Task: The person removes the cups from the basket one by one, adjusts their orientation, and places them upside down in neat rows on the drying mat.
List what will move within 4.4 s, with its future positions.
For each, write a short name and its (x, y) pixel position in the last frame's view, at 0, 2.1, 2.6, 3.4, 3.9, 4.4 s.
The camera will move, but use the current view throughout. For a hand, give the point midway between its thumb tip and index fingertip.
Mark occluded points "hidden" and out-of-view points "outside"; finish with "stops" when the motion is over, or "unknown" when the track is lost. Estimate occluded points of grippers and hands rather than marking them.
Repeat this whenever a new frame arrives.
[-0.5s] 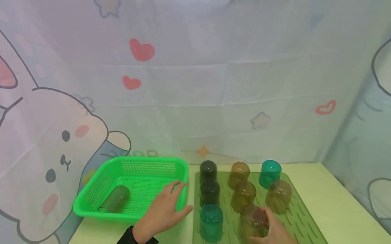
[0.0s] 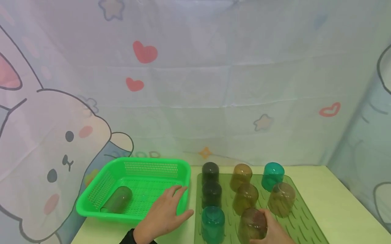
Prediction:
translucent smoky cup: (118, 201) (121, 202) (122, 198) (133, 184) (165, 178) (208, 193)
left hand: (197, 193) (142, 186) (138, 186) (147, 173) (170, 169) (208, 182)
right hand: (254, 217) (274, 196) (273, 196) (270, 197) (268, 198) (259, 199)

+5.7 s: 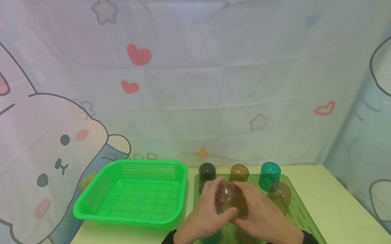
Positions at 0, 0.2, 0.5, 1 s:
translucent smoky cup: (231, 199) (233, 197) (249, 195) hidden
left hand: (233, 186) (230, 183) (217, 187) unknown
right hand: (232, 194) (237, 192) (250, 191) unknown

